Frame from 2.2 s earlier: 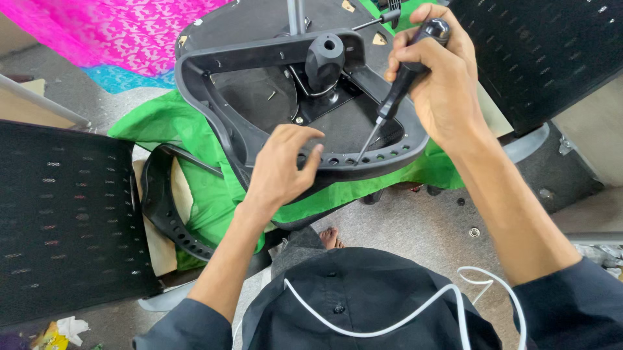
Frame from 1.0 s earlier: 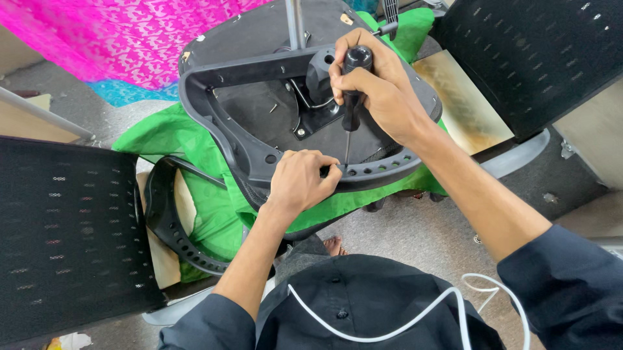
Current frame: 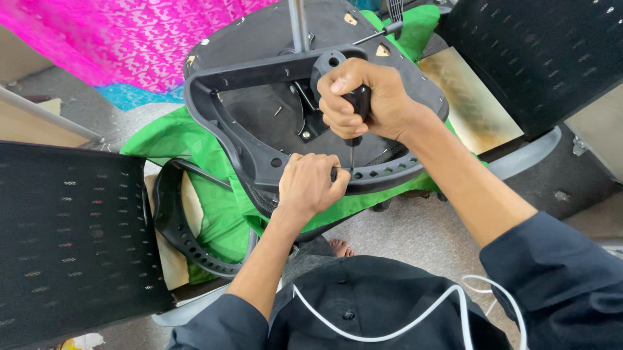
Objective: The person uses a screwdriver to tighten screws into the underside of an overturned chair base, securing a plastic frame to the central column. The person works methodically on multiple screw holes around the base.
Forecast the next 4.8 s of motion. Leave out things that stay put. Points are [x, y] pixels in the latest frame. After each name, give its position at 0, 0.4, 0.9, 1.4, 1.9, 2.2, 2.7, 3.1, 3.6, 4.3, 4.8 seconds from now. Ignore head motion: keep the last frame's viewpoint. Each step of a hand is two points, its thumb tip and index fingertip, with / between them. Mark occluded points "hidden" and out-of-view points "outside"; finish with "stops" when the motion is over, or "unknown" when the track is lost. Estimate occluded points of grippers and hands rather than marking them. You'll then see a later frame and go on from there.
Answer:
black-handled screwdriver: [356, 115] [337, 120] [350, 127] [357, 123] [359, 107] [368, 112] [371, 112] [360, 116] [361, 117] [356, 120] [360, 115]
right hand: [337, 83]/[353, 108] [326, 71]/[323, 110] [336, 95]/[331, 124] [348, 86]/[348, 119] [364, 53]/[343, 77] [371, 67]/[363, 102] [385, 63]/[363, 92] [363, 75]/[346, 104] [341, 90]/[350, 109] [349, 93]/[339, 89] [343, 108]/[349, 71]

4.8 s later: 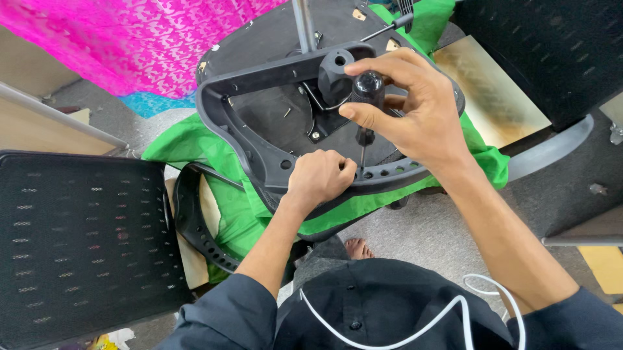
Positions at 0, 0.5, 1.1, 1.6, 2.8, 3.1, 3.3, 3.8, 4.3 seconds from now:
left hand: [349, 162]/[340, 176] [349, 163]/[340, 175] [348, 164]/[340, 176] [348, 164]/[339, 176] [348, 163]/[339, 176] [347, 164]/[340, 175] [346, 163]/[339, 174] [350, 162]/[353, 164] [350, 159]/[353, 163]
right hand: [348, 112]/[353, 73] [364, 98]/[360, 68] [373, 108]/[363, 79] [362, 111]/[364, 73] [368, 107]/[369, 87] [379, 88]/[368, 79] [392, 84]/[375, 77] [368, 98]/[365, 82] [361, 110]/[363, 89]

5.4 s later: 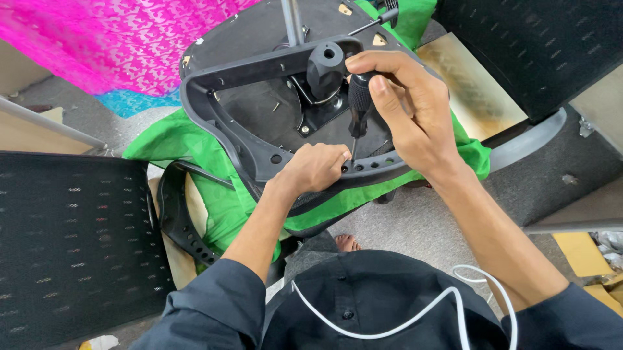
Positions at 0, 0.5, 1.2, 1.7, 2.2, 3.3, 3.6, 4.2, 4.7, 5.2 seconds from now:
right hand: [372, 83]/[360, 72] [348, 100]/[345, 68] [361, 105]/[356, 76] [352, 110]/[353, 82] [357, 104]/[354, 80] [377, 88]/[364, 76] [354, 100]/[357, 83] [361, 104]/[361, 85] [368, 99]/[364, 82] [380, 87]/[374, 54]

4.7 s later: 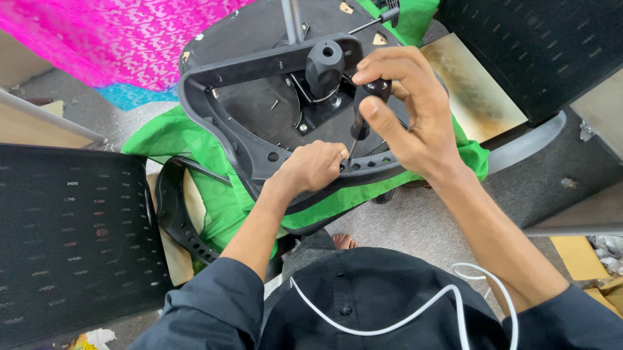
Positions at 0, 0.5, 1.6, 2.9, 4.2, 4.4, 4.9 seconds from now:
black-handled screwdriver: [364, 115] [366, 103] [393, 87] [415, 97] [460, 66] [453, 74] [453, 80]
dark gray plastic armrest frame with holes: [259, 152] [258, 152] [260, 153] [244, 147] [279, 161] [282, 162] [284, 164]
left hand: [341, 153]/[341, 160] [341, 153]/[340, 159] [330, 148]/[338, 146] [286, 139]/[288, 117] [403, 154]/[395, 151] stops
right hand: [366, 99]/[362, 82] [378, 88]/[372, 54] [392, 89]/[432, 27] [419, 93]/[463, 57] [446, 65]/[490, 13] [441, 77]/[475, 27] [442, 78]/[476, 28]

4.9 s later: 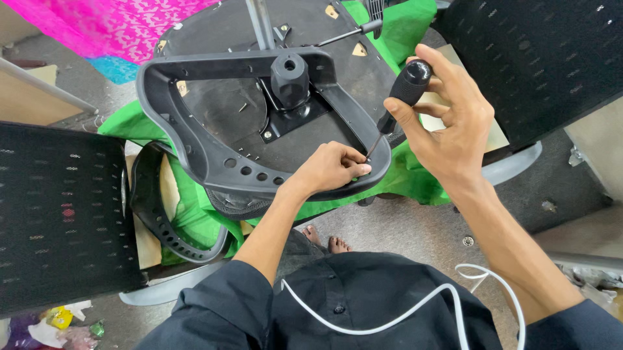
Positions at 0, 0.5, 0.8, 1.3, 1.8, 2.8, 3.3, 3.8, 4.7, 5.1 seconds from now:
black-handled screwdriver: [397, 105] [397, 103] [397, 107] [407, 112] [396, 111] [400, 109] [397, 100] [400, 107] [385, 102] [385, 100]
right hand: [388, 101]/[420, 54] [398, 102]/[417, 55] [403, 102]/[408, 68] [453, 51]/[427, 74] [411, 55]/[417, 84] [423, 52]/[412, 87] [429, 34]/[406, 54] [421, 50]/[414, 89] [401, 43]/[385, 72] [406, 43]/[384, 75]

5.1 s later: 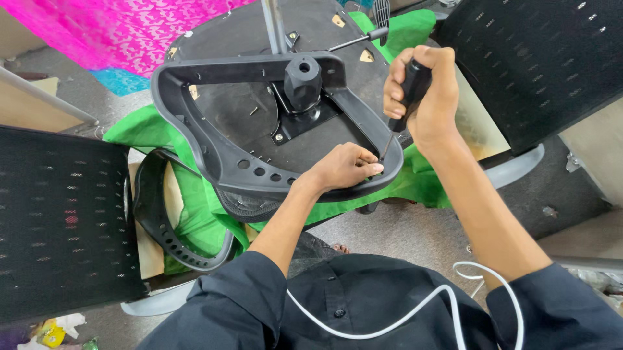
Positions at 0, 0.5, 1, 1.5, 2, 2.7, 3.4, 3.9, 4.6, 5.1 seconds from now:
black-handled screwdriver: [405, 103] [403, 103] [402, 113] [412, 114] [415, 110] [417, 106] [416, 107] [420, 104] [417, 105] [413, 107]
right hand: [427, 49]/[404, 79] [427, 51]/[399, 77] [421, 66]/[398, 94] [435, 61]/[417, 100] [445, 57]/[420, 83] [455, 50]/[425, 77] [447, 50]/[424, 76] [458, 43]/[429, 70] [452, 44]/[425, 64] [397, 86]/[421, 56]

